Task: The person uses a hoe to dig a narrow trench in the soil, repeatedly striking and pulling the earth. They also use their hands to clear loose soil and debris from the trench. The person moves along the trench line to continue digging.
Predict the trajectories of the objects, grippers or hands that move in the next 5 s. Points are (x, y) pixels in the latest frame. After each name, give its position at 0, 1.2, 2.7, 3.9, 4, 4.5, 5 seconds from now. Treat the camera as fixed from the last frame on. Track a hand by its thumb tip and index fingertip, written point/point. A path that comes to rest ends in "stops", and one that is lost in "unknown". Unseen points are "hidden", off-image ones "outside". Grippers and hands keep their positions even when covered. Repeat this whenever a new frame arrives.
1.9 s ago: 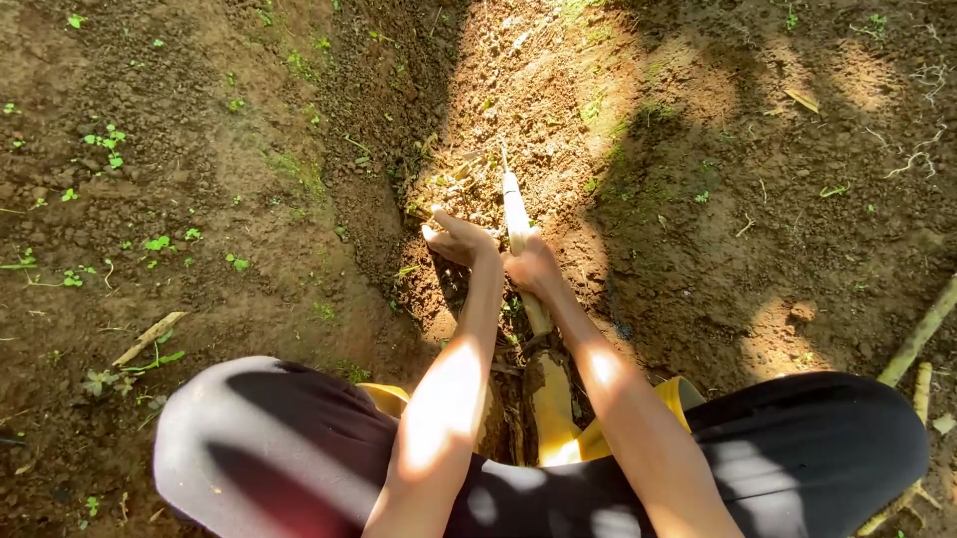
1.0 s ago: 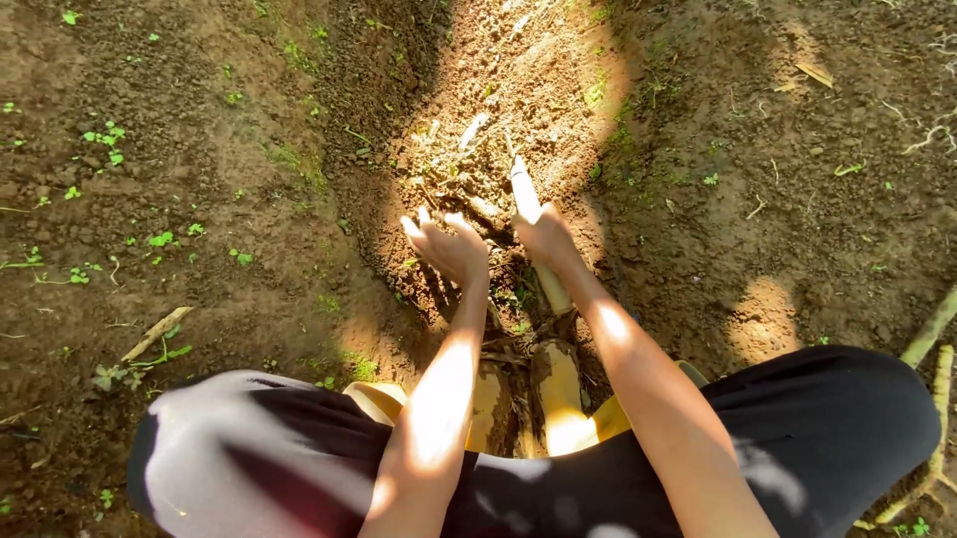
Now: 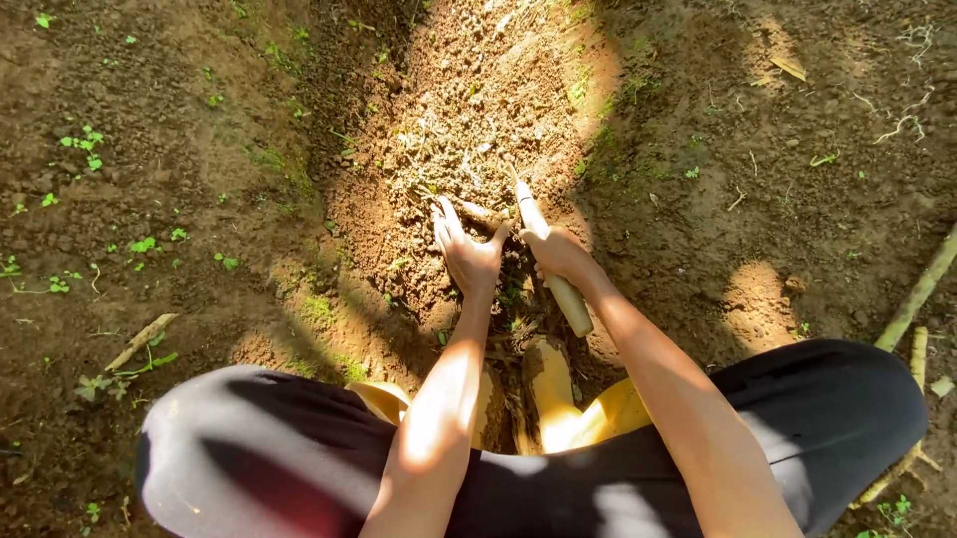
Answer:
small hoe with wooden handle: (541, 239) (539, 264) (548, 246) (548, 255) (548, 253) (547, 245) (544, 254)
clump of soil, weeds and twigs: (476, 209) (471, 227) (471, 238) (472, 214) (474, 212) (463, 217) (472, 215)
left hand: (509, 226)/(443, 206) (469, 232)/(420, 248) (441, 249)/(451, 262) (472, 207)/(468, 232) (480, 199)/(473, 230) (449, 220)/(416, 239) (455, 221)/(450, 216)

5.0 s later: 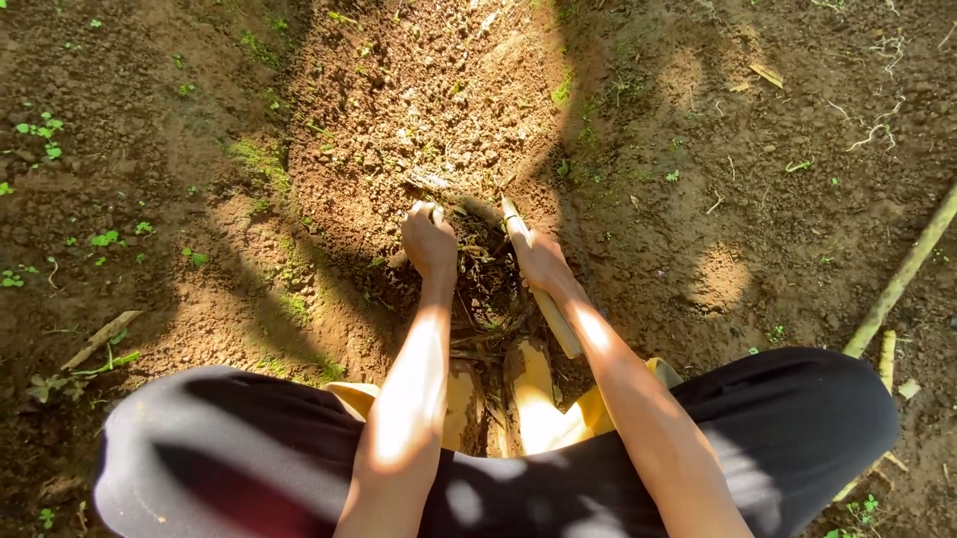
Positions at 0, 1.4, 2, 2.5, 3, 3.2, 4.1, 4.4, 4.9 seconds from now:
small hoe with wooden handle: (528, 254) (517, 274) (539, 248) (525, 243) (561, 243) (563, 253) (521, 279) (502, 281) (507, 281)
clump of soil, weeds and twigs: (456, 214) (459, 210) (473, 154) (454, 202) (463, 214) (469, 225) (460, 193) (461, 200) (456, 206)
left hand: (438, 219)/(433, 214) (452, 200)/(441, 226) (477, 125)/(455, 167) (464, 201)/(443, 234) (448, 285)/(451, 268) (425, 243)/(452, 268) (460, 206)/(432, 204) (456, 200)/(446, 218) (463, 215)/(438, 219)
right hand: (517, 232)/(521, 249) (509, 247)/(511, 275) (535, 213)/(525, 240) (501, 242)/(532, 243) (543, 232)/(565, 234) (545, 246)/(565, 253) (494, 280)/(524, 280) (485, 272)/(507, 279) (491, 271)/(505, 276)

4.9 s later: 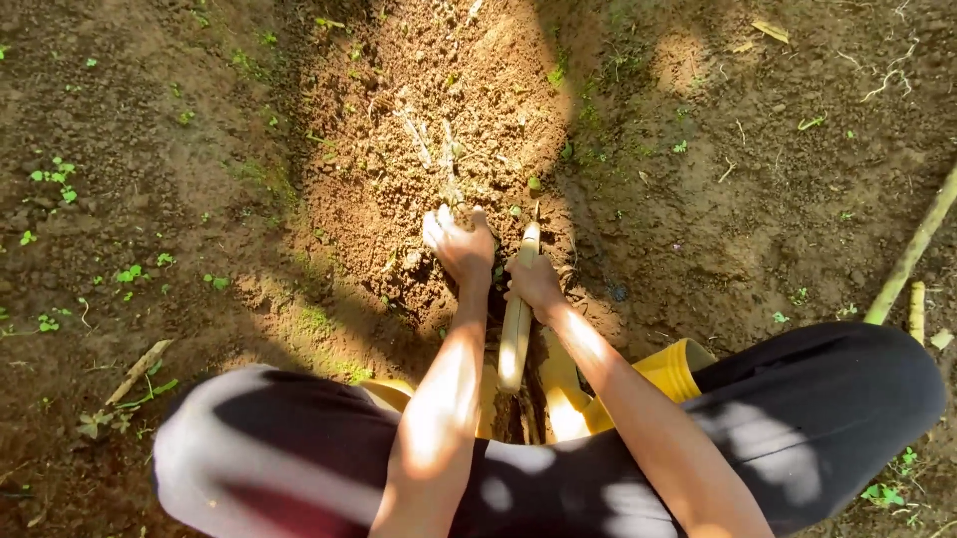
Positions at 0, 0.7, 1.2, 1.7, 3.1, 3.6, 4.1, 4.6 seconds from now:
small hoe with wooden handle: (525, 272) (522, 273) (527, 278) (520, 271) (537, 251) (885, 391) hidden hidden
clump of soil, weeds and twigs: (467, 203) (474, 202) (482, 209) (480, 204) (494, 148) (801, 38) hidden hidden
left hand: (475, 212)/(450, 218) (471, 194)/(450, 211) (488, 204)/(458, 211) (475, 208)/(449, 219) (524, 159)/(459, 169) outside/(679, 74) unknown
right hand: (508, 265)/(523, 267) (505, 263)/(521, 263) (508, 255)/(514, 262) (520, 244)/(525, 259) (539, 207)/(536, 230) (918, 268)/(825, 328) unknown

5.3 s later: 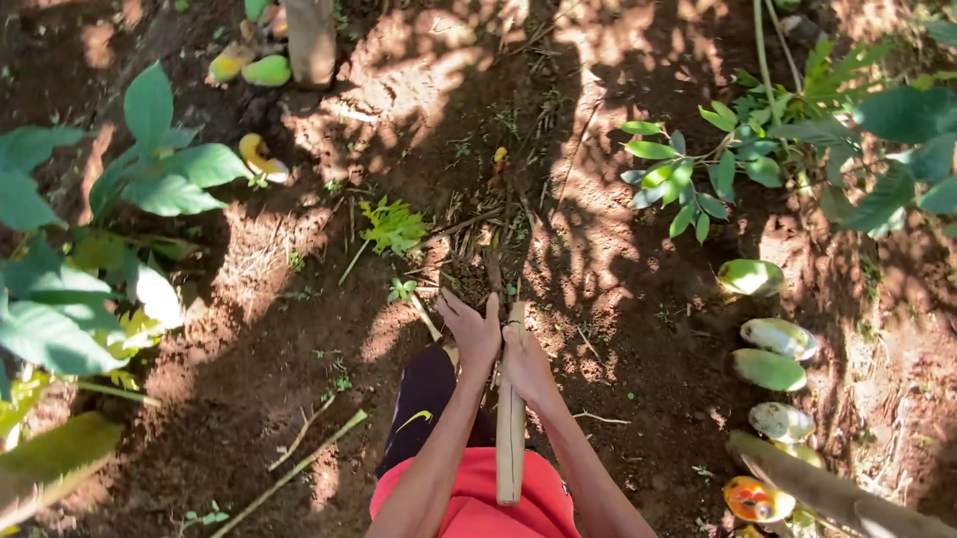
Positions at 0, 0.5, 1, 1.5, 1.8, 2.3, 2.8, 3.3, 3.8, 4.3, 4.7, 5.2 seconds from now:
small hoe with wooden handle: (514, 366) (547, 295) (567, 181) (602, 65) outside outside outside outside outside outside outside outside
clump of soil, weeds and twigs: (476, 273) (521, 199) (551, 94) outside outside outside outside outside outside outside outside outside
left hand: (492, 295)/(442, 293) (544, 213)/(494, 209) (569, 96)/(523, 95) outside outside outside outside outside outside outside outside outside
right hand: (506, 330)/(505, 346) (546, 263)/(542, 285) (571, 153)/(562, 175) (607, 22)/(599, 55) outside outside outside outside outside outside outside outside

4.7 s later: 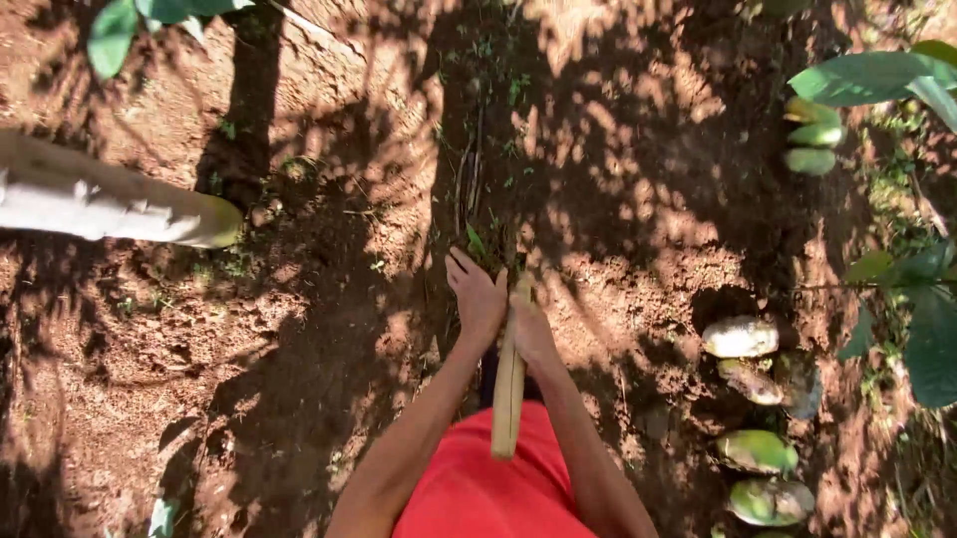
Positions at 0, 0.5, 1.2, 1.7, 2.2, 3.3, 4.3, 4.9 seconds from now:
small hoe with wooden handle: (516, 335) (517, 145) outside outside outside outside outside outside
clump of soil, weeds and twigs: (487, 244) (494, 26) outside outside outside outside outside outside
left hand: (504, 271)/(452, 251) (509, 43)/(454, 24) outside outside outside outside outside outside
right hand: (492, 296)/(504, 307) (517, 100)/(516, 128) outside outside outside outside outside outside

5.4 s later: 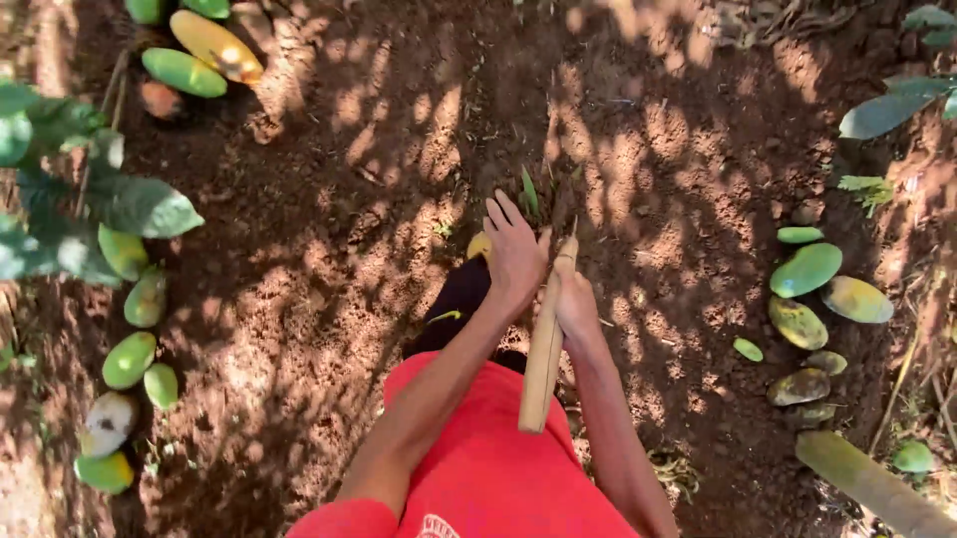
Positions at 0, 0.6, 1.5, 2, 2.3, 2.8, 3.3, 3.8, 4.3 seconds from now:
small hoe with wooden handle: (553, 305) outside outside outside outside outside outside outside outside
clump of soil, weeds and twigs: (538, 203) outside outside outside outside stops
left hand: (549, 243)/(498, 208) outside outside outside outside outside outside outside outside
right hand: (559, 274)/(548, 290) outside outside outside outside outside outside outside outside

